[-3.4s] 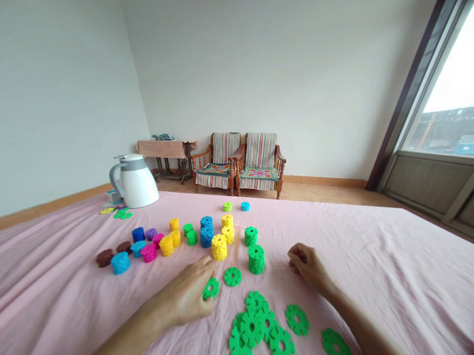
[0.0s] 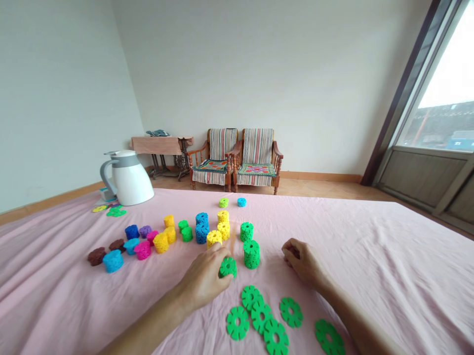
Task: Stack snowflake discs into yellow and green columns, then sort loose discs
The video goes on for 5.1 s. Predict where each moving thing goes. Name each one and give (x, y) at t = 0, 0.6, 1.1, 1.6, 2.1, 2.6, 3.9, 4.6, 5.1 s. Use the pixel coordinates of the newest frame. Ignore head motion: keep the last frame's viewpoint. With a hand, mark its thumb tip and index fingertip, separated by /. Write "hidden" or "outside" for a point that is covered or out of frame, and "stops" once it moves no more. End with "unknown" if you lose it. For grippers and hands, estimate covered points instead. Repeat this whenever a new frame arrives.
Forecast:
green snowflake disc: (238, 322) (238, 322) (237, 324) (228, 268) (228, 267) (227, 265) hidden hidden hidden
green snowflake disc: (251, 298) (251, 298) (251, 298) (251, 298) (251, 298) (251, 298) (228, 268) stops
left hand: (226, 274)/(230, 269) (237, 334)/(239, 305) (230, 343)/(241, 321) (225, 273)/(232, 263) (226, 276)/(230, 270) (242, 310)/(261, 299) (226, 281)/(236, 268) (233, 280)/(236, 272) (231, 289)/(239, 264)

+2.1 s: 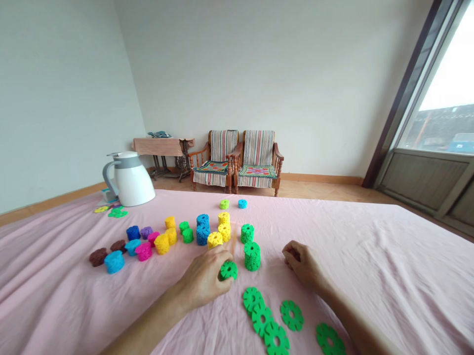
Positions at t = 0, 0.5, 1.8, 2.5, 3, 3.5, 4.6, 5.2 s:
green snowflake disc: (252, 299) (252, 299) (229, 270) (230, 271) (230, 271) (230, 274) (231, 273) (228, 270)
left hand: (227, 278)/(231, 272) (243, 313)/(261, 301) (226, 283)/(236, 269) (233, 282)/(236, 274) (232, 291)/(239, 266) (233, 295)/(245, 268) (236, 285)/(240, 278) (248, 307)/(259, 292)

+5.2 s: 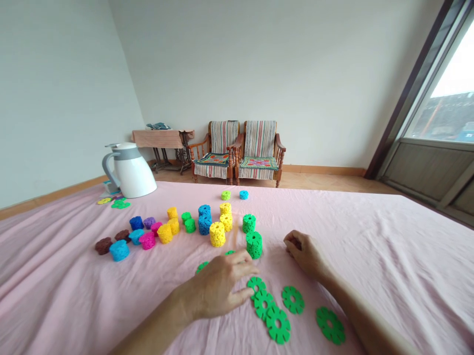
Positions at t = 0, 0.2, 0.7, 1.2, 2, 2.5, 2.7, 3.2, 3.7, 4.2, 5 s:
green snowflake disc: (256, 288) (257, 289) (250, 303) (249, 307) (249, 307) (251, 317) (251, 317) (249, 283) (245, 297) (233, 254) (232, 259)
left hand: (250, 292)/(261, 278) (251, 303)/(269, 291) (246, 318)/(254, 297) (244, 324)/(252, 298) (246, 337)/(258, 301) (248, 331)/(258, 312) (247, 328)/(261, 317) (235, 315)/(257, 307) (233, 307)/(252, 298) (231, 260)/(247, 246) (229, 266)/(240, 254)

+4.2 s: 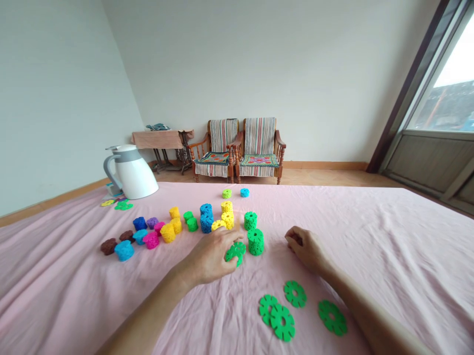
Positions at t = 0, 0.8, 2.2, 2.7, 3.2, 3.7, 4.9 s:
green snowflake disc: (282, 321) (282, 321) (283, 321) (234, 255) (235, 254) (234, 254) hidden
green snowflake disc: (269, 309) (269, 309) (269, 309) (269, 309) (269, 309) (273, 315) (236, 254)
green snowflake disc: (332, 317) (332, 317) (332, 317) (332, 317) (332, 317) (332, 316) (275, 284)
left hand: (233, 257)/(249, 243) (232, 263)/(243, 251) (282, 345)/(292, 317) (230, 263)/(235, 251) (235, 262)/(240, 250) (279, 346)/(286, 307) (232, 263)/(235, 252)
right hand: (289, 238)/(287, 242) (289, 238)/(286, 242) (289, 239)/(287, 242) (289, 238)/(286, 242) (289, 239)/(287, 242) (336, 306)/(320, 291) (288, 244)/(285, 247)

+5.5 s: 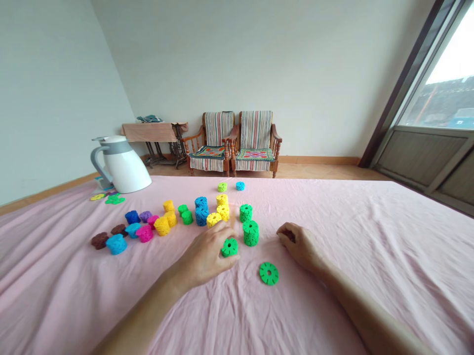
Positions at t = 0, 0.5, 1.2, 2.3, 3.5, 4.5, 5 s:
green snowflake disc: (288, 280) (288, 280) (288, 280) (271, 275) (233, 249) (229, 244) (229, 244)
green snowflake disc: (268, 273) (269, 273) (229, 245) (229, 244) hidden hidden hidden
left hand: (238, 259)/(240, 247) (270, 289)/(269, 277) (228, 252)/(230, 244) (268, 286)/(270, 276) (233, 263)/(238, 249) (199, 270)/(203, 266) (200, 267)/(205, 252)

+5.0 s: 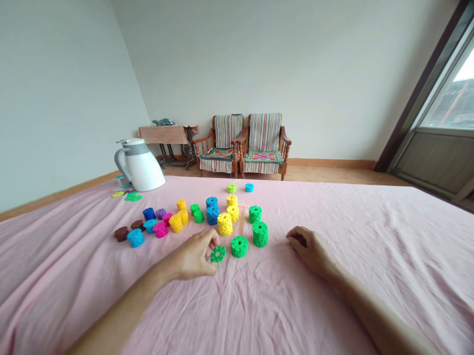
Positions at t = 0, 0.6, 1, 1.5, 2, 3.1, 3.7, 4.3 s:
green snowflake disc: (218, 254) (239, 241) stops
left hand: (211, 263)/(216, 249) (237, 250)/(240, 238) (222, 250)/(227, 242) (216, 258)/(223, 259) (218, 257)/(225, 260) (219, 255)/(227, 256) stops
right hand: (292, 239)/(288, 242) (292, 239)/(288, 242) (290, 236)/(284, 237) (259, 256)/(250, 249) (254, 256)/(246, 249) (253, 258)/(246, 252) (252, 258)/(244, 251) (255, 260)/(249, 262)

